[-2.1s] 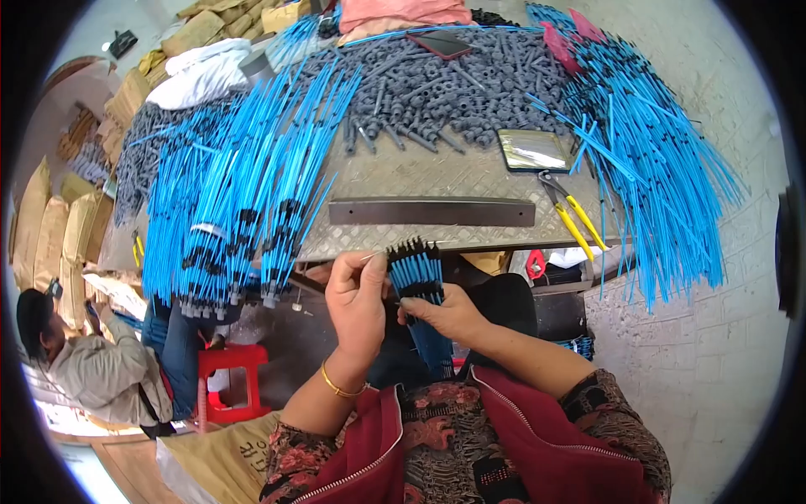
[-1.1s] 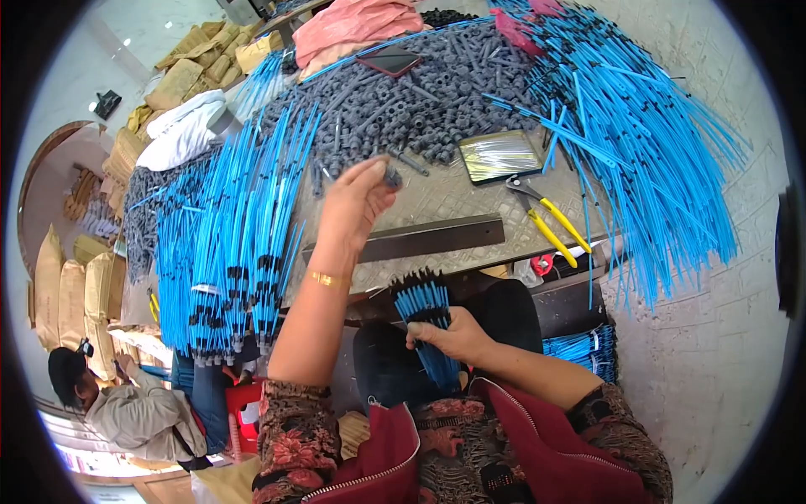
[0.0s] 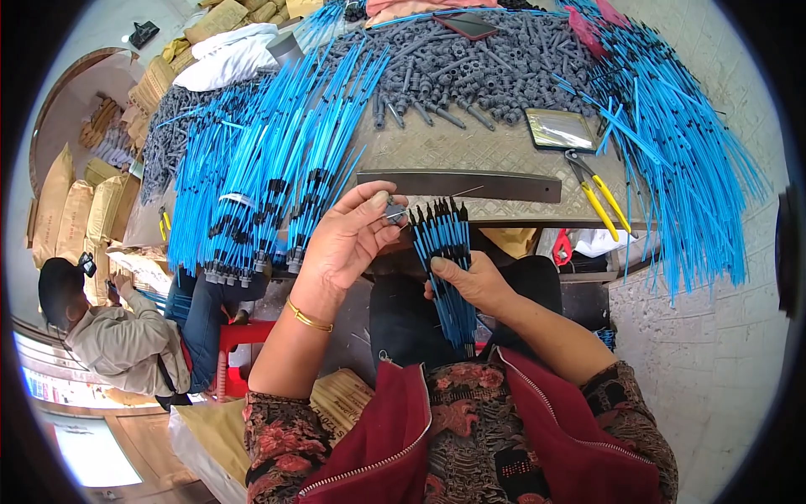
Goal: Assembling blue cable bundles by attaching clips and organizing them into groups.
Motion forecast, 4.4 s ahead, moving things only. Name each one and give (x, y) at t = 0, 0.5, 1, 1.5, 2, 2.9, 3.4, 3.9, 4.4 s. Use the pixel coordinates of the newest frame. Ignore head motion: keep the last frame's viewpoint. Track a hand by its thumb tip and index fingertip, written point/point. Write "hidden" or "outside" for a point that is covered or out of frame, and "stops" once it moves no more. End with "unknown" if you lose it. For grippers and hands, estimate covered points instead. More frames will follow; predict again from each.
left hand: (375, 196)/(390, 185) (369, 195)/(386, 185) (388, 201)/(399, 192) (404, 230)/(406, 199) (404, 223)/(405, 195) (407, 234)/(406, 197) (408, 239)/(410, 201) (415, 237)/(420, 207) (414, 233)/(413, 207)
right hand: (435, 263)/(430, 273) (430, 265)/(427, 276) (427, 264)/(425, 275) (427, 265)/(425, 274) (429, 262)/(427, 277) (434, 251)/(422, 281) (435, 256)/(422, 287) (437, 261)/(421, 293) (428, 265)/(425, 276)

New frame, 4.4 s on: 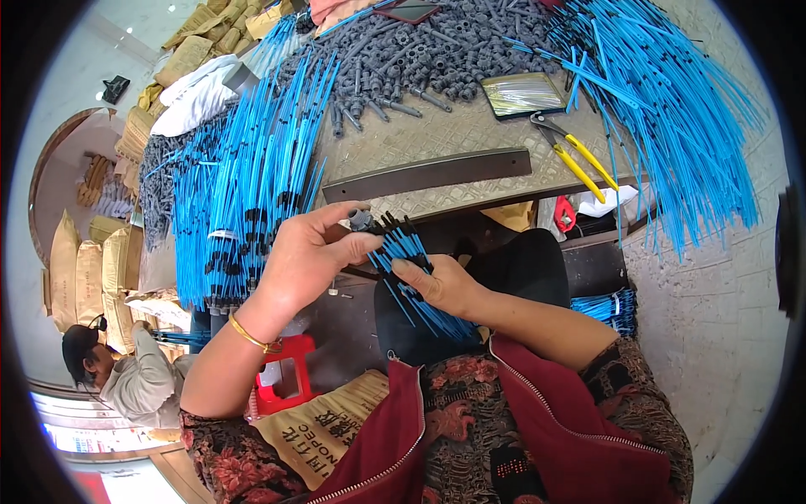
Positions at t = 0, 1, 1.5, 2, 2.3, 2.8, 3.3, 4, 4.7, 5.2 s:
bundle of blue ribs with black tips: (413, 277) (403, 274) (401, 279) (387, 282) (391, 292) (389, 294) (388, 298) (394, 320) (406, 370) (429, 321)
gray notched plastic hub: (361, 220) (353, 224) (348, 232) (335, 243) (334, 248) (341, 253) (335, 256) (347, 286) (346, 349) (396, 284)
left hand: (369, 241)/(367, 214) (366, 243)/(367, 219) (359, 254)/(366, 229) (354, 254)/(355, 229) (345, 262)/(348, 230) (360, 257)/(361, 244) (347, 260)/(361, 245) (378, 280)/(362, 272) (377, 336)/(365, 339) (422, 277)/(408, 277)
right hand: (395, 269)/(402, 277) (395, 262)/(395, 258) (387, 264)/(398, 291) (387, 277)/(385, 267) (383, 271)/(390, 277) (385, 277)/(396, 276) (386, 281)/(391, 273) (403, 303)/(399, 295) (544, 183)/(548, 167) (564, 193)/(568, 183)

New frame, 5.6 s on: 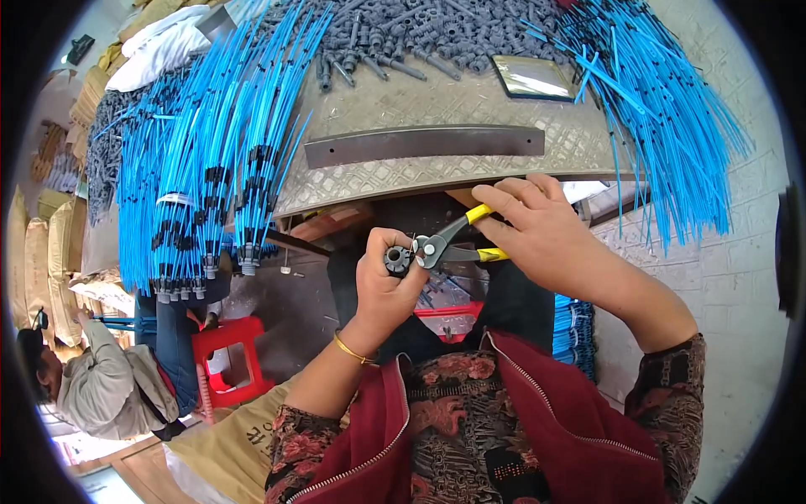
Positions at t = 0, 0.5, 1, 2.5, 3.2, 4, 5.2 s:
bundle of blue ribs with black tips: (428, 292) (437, 288) (449, 294) (453, 320) (437, 307) (442, 317) (448, 316)
gray notched plastic hub: (398, 260) (407, 256) (416, 255) (429, 290) (415, 274) (420, 284) (423, 289)
yellow-handled pliers: (463, 237) (471, 240) (495, 245) (510, 312) (492, 303) (497, 309) (503, 302)
left hand: (424, 256)/(405, 246) (428, 254)/(410, 243) (440, 258)/(428, 249) (465, 329)/(447, 282) (453, 314)/(438, 270) (453, 321)/(444, 282) (462, 321)/(456, 285)
right hand: (506, 243)/(490, 226) (509, 257)/(495, 242) (517, 266)/(517, 252) (536, 341)/(500, 338) (506, 329)/(481, 304) (518, 330)/(489, 321) (523, 311)/(508, 326)

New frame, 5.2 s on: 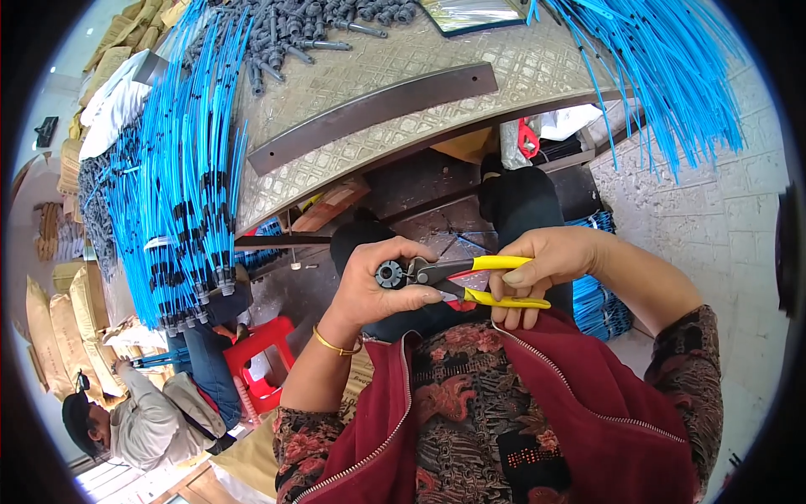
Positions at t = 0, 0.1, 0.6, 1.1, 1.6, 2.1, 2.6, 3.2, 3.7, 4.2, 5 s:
bundle of blue ribs with black tips: (422, 300) (420, 301) (418, 308) (420, 299) (399, 284) (377, 300) (388, 288) (401, 292) (391, 308) (396, 284) (411, 278)
gray notched plastic hub: (389, 275) (388, 277) (380, 286) (385, 280) (350, 253) (327, 273) (338, 263) (354, 268) (353, 268) (354, 243) (372, 255)
yellow-handled pliers: (471, 280) (469, 282) (460, 297) (473, 279) (440, 253) (403, 254) (448, 262) (450, 274) (435, 271) (436, 247) (456, 292)
left hand: (438, 303)/(427, 263) (436, 303)/(427, 266) (422, 307)/(419, 282) (433, 292)/(426, 272) (361, 253)/(385, 208) (326, 283)/(364, 209) (393, 268)/(376, 260) (406, 282)/(389, 266) (398, 286)/(385, 262) (401, 266)/(393, 231) (407, 297)/(407, 253)
right hand: (507, 282)/(497, 299) (507, 281)/(496, 298) (485, 298)/(485, 316) (497, 295)/(497, 297) (468, 282)/(461, 259) (409, 278)/(408, 260) (482, 288)/(456, 268) (485, 296)/(475, 280) (467, 293)/(468, 287) (485, 284)/(466, 274) (504, 317)/(468, 329)

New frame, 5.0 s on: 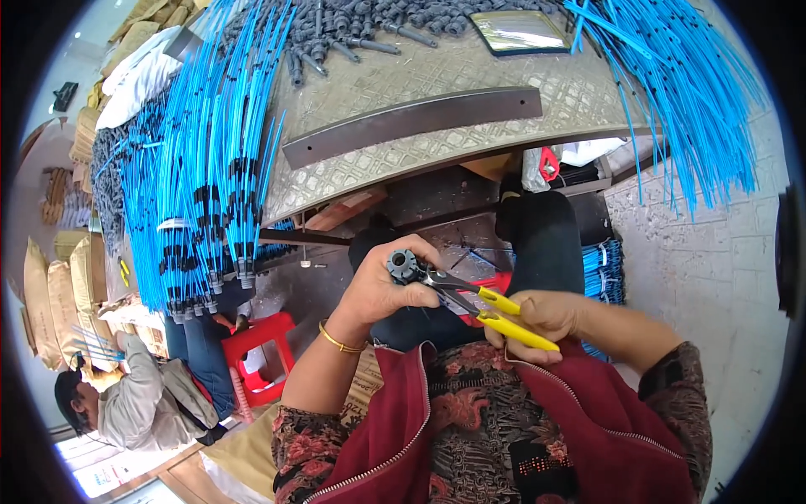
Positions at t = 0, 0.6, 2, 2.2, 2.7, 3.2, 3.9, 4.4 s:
bundle of blue ribs with black tips: (438, 290) (437, 295) (434, 308) (434, 306) (432, 295) (413, 280) (457, 248) (440, 250)
gray notched plastic hub: (402, 265) (398, 262) (393, 272) (394, 270) (388, 258) (343, 248) (221, 275) hidden
yellow-handled pliers: (484, 306) (482, 299) (473, 292) (474, 291) (471, 261) (587, 133) (585, 101) (585, 101)
left hand: (435, 308)/(434, 266) (435, 304)/(435, 260) (441, 300)/(426, 273) (440, 298)/(424, 276) (444, 275)/(428, 257) (399, 254)/(390, 227) (216, 244)/(237, 225) (342, 280)/(365, 272)
right hand: (524, 333)/(487, 343) (522, 332)/(487, 328) (487, 318)/(482, 320) (485, 313)/(487, 311) (496, 292)/(509, 266) (592, 177)/(595, 154) (431, 298)/(410, 233) (443, 329)/(426, 293)

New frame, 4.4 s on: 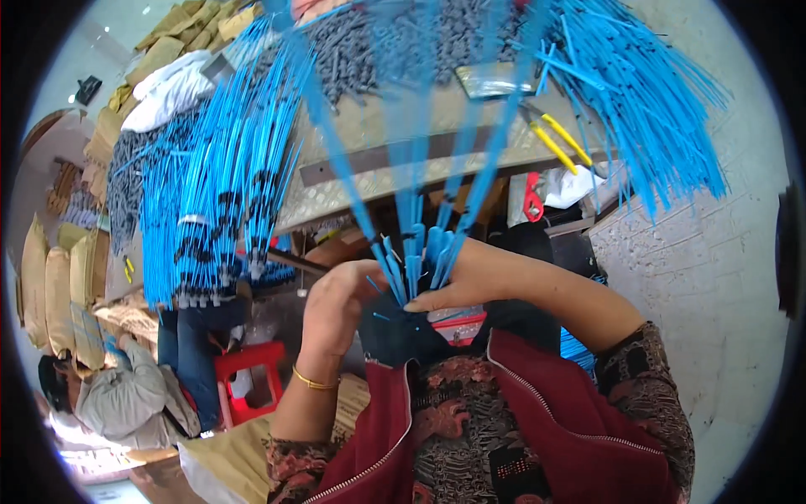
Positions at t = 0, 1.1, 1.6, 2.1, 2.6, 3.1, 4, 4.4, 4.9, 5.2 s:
bundle of blue ribs with black tips: (418, 246) (401, 269) (405, 294) (416, 294) (414, 301) (415, 290) (429, 270) (426, 273) (418, 283) (419, 285)
gray plastic tube runner: (327, 98) (327, 98) (327, 98) (327, 98) (327, 98) (327, 98) (327, 98) (355, 79) (348, 93) (359, 110)
left hand: (336, 267)/(356, 266) (378, 273)/(387, 276) (390, 285)/(399, 291) (378, 290)/(386, 293) (392, 297)/(395, 298) (396, 293)/(398, 295) (326, 103)/(319, 103) (351, 95)/(342, 88) (354, 116)/(347, 98) (363, 133)/(362, 112)
right hand: (419, 310)/(405, 281) (414, 294)/(402, 285) (421, 321)/(407, 312) (409, 313)/(410, 315) (417, 314)/(406, 311) (420, 307)/(413, 308) (434, 293)/(422, 294) (433, 293)/(418, 299) (425, 306)/(412, 307) (425, 303)/(413, 305)

